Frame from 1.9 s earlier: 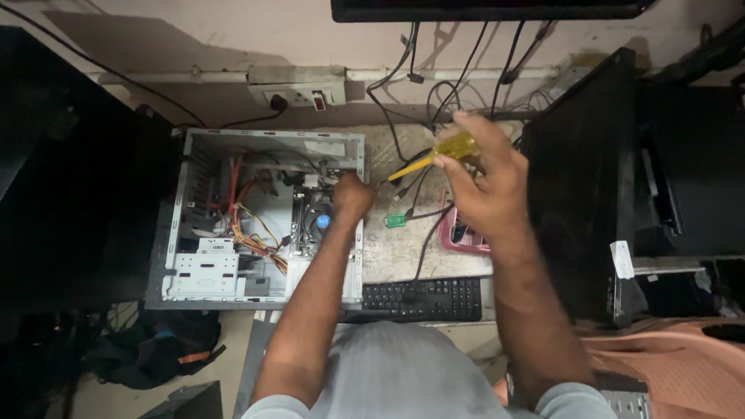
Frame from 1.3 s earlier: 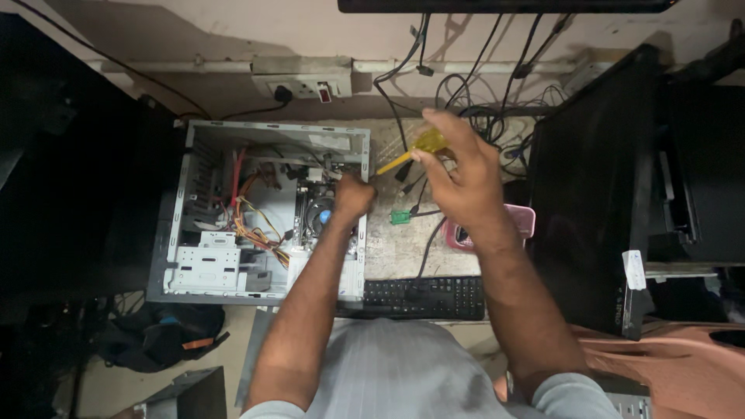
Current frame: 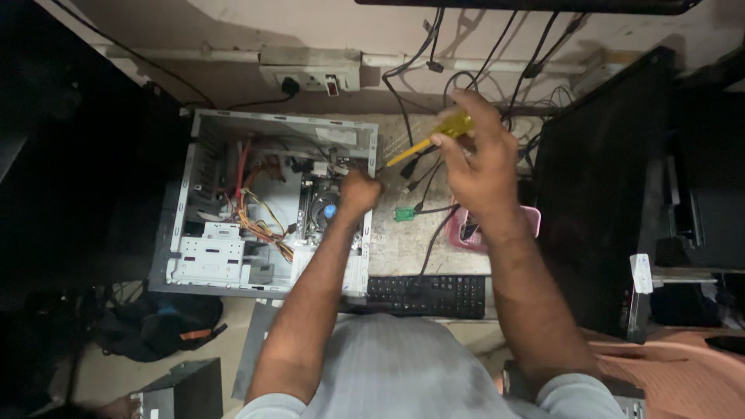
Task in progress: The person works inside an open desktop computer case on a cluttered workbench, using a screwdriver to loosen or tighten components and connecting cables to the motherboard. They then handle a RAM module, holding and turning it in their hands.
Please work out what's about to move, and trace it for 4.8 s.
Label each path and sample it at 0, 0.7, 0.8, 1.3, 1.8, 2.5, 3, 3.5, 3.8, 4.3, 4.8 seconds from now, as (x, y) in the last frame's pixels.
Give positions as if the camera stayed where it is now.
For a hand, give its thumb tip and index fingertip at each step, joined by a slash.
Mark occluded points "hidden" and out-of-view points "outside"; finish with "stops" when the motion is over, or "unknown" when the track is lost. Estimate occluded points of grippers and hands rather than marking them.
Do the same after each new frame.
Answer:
yellow screwdriver: (431, 141) (403, 124) (407, 124) (396, 121) (405, 123) (405, 124) (410, 120) (414, 118) (415, 120) (409, 122) (403, 131)
right hand: (437, 136)/(455, 93) (393, 113)/(388, 65) (389, 105)/(392, 62) (388, 98)/(377, 66) (384, 107)/(383, 62) (390, 107)/(383, 66) (393, 103)/(381, 65) (396, 99)/(394, 62) (402, 99)/(398, 61) (401, 107)/(392, 68) (404, 119)/(396, 81)

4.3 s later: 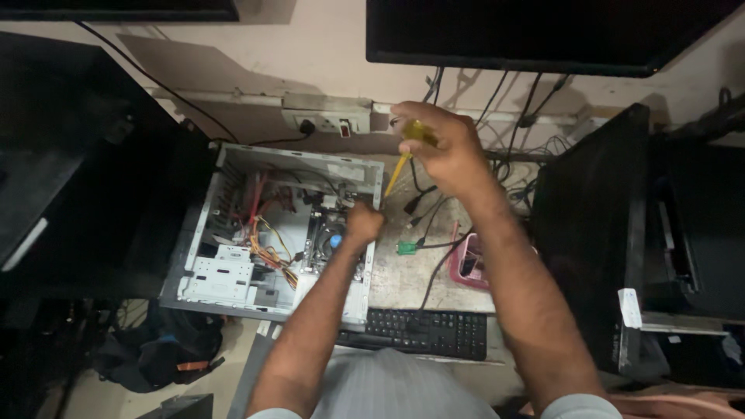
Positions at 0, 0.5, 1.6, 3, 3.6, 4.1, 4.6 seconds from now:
yellow screwdriver: (406, 156) (401, 164) (390, 283) hidden hidden hidden hidden
power cable bundle with large white connector: (258, 247) (258, 247) (258, 247) (243, 222) (253, 224) (258, 230) (258, 230)
left hand: (382, 210)/(378, 210) (381, 209)/(378, 207) (382, 204)/(377, 201) (269, 193)/(267, 179) (256, 196)/(259, 190) (332, 198)/(338, 196) (332, 198)/(338, 198)
right hand: (400, 144)/(393, 111) (403, 154)/(397, 122) (394, 318)/(383, 308) (368, 246)/(358, 233) (302, 189)/(313, 170) (322, 192)/(317, 170) (350, 191)/(338, 177)

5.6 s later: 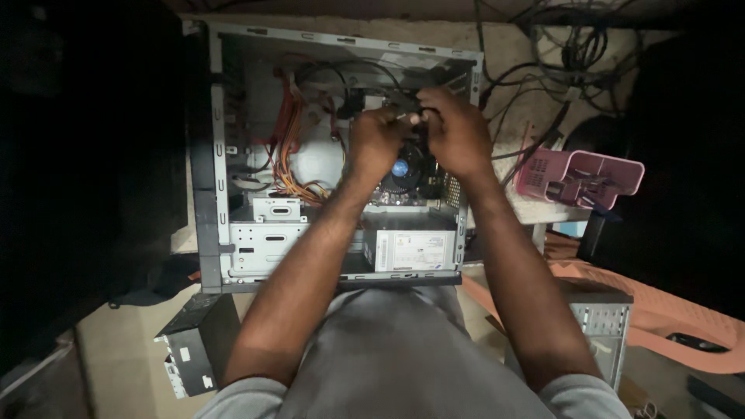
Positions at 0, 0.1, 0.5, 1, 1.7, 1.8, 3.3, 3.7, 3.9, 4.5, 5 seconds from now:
power cable bundle with large white connector: (286, 157) (286, 157) (286, 157) (286, 157) (286, 157) (286, 157) (284, 138) (268, 158) (262, 171) (299, 206) (347, 221)
black and grey cable bundle: (407, 112) (409, 113) (408, 110) (413, 115) (417, 113) (415, 118) (417, 103) (392, 106) (401, 105) stops
left hand: (412, 120)/(413, 114) (412, 120)/(413, 114) (407, 116)/(410, 117) (415, 123)/(420, 117) (401, 121)/(409, 114) (404, 125)/(408, 120) (309, 113)/(301, 112) (281, 169)/(281, 155) (281, 179)/(278, 159) (314, 235)/(303, 214) (356, 253)/(364, 240)
right hand: (430, 112)/(424, 93) (431, 112)/(426, 94) (425, 116)/(422, 93) (427, 111)/(430, 98) (463, 100)/(459, 93) (475, 103)/(472, 89) (440, 103)/(443, 95) (395, 131)/(394, 122) (323, 153)/(339, 116) (346, 211)/(335, 175) (372, 170)/(371, 162)

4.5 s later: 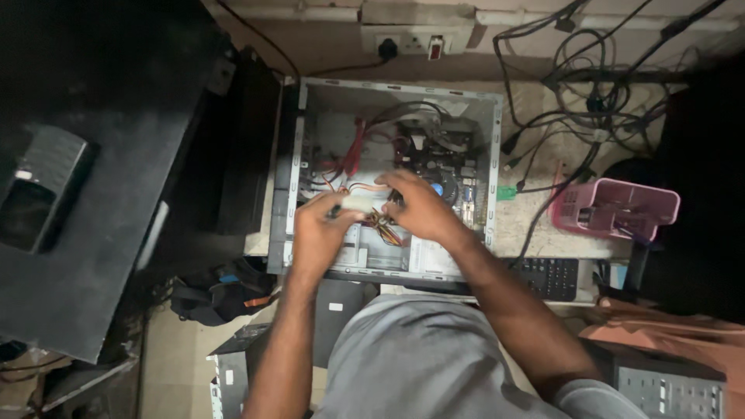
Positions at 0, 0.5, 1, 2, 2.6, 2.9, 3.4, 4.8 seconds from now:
power cable bundle with large white connector: (349, 206) (390, 222) (363, 208) (408, 209) (344, 203) (305, 170) (351, 152) (363, 173)
yellow and black power cable: (394, 199) (394, 199) (394, 199) hidden (391, 209) (386, 208) (396, 223) (417, 226)
left hand: (359, 216)/(352, 199) (391, 235)/(398, 226) (368, 216)/(370, 202) (405, 212)/(403, 204) (346, 202)/(352, 197) (308, 171)/(317, 174) (353, 156)/(351, 149) (384, 185)/(380, 180)
right hand: (386, 209)/(380, 180) (409, 176)/(408, 170) (406, 177)/(397, 153) (428, 231)/(424, 224) (401, 204)/(391, 193) (399, 197)/(397, 197) (400, 234)/(405, 222) (445, 230)/(443, 218)

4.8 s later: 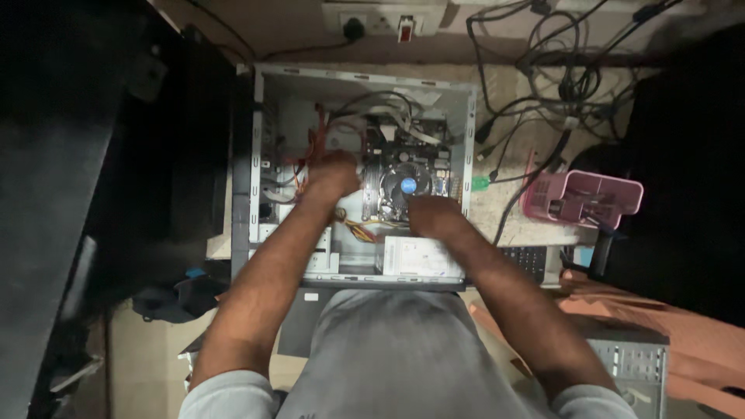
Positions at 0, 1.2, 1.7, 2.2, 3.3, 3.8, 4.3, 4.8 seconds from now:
power cable bundle with large white connector: (332, 169) (318, 150) hidden hidden (314, 177) stops
black and grey cable bundle: (407, 122) (403, 117) (391, 126) (395, 158) (404, 161) (401, 146) (409, 141) (387, 147)
left hand: (354, 181)/(350, 174) (373, 145)/(383, 139) (343, 157)/(365, 144) (367, 179)/(375, 178) (386, 160)/(394, 141) (389, 162)/(393, 156) (398, 145)/(408, 123) (381, 129)/(390, 121)
right hand: (419, 226)/(417, 213) (406, 153)/(410, 148) (400, 138)/(400, 126) (420, 178)/(413, 155) (404, 177)/(414, 148) (400, 152)/(402, 136) (411, 140)/(415, 132) (387, 170)/(389, 165)

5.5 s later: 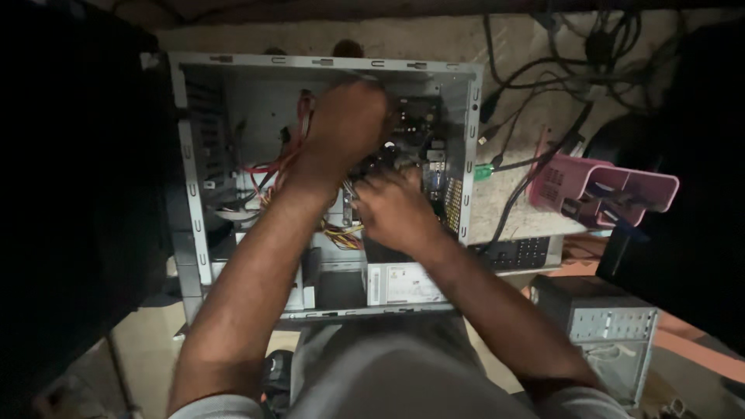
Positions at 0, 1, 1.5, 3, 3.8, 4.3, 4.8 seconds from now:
black and grey cable bundle: (372, 165) (382, 157) (387, 155) stops
left hand: (383, 118)/(376, 115) (389, 114)/(387, 107) (397, 108)/(391, 101) (402, 106)/(404, 95) (400, 107)/(398, 97) (403, 108)/(398, 103) (391, 115)/(389, 113)

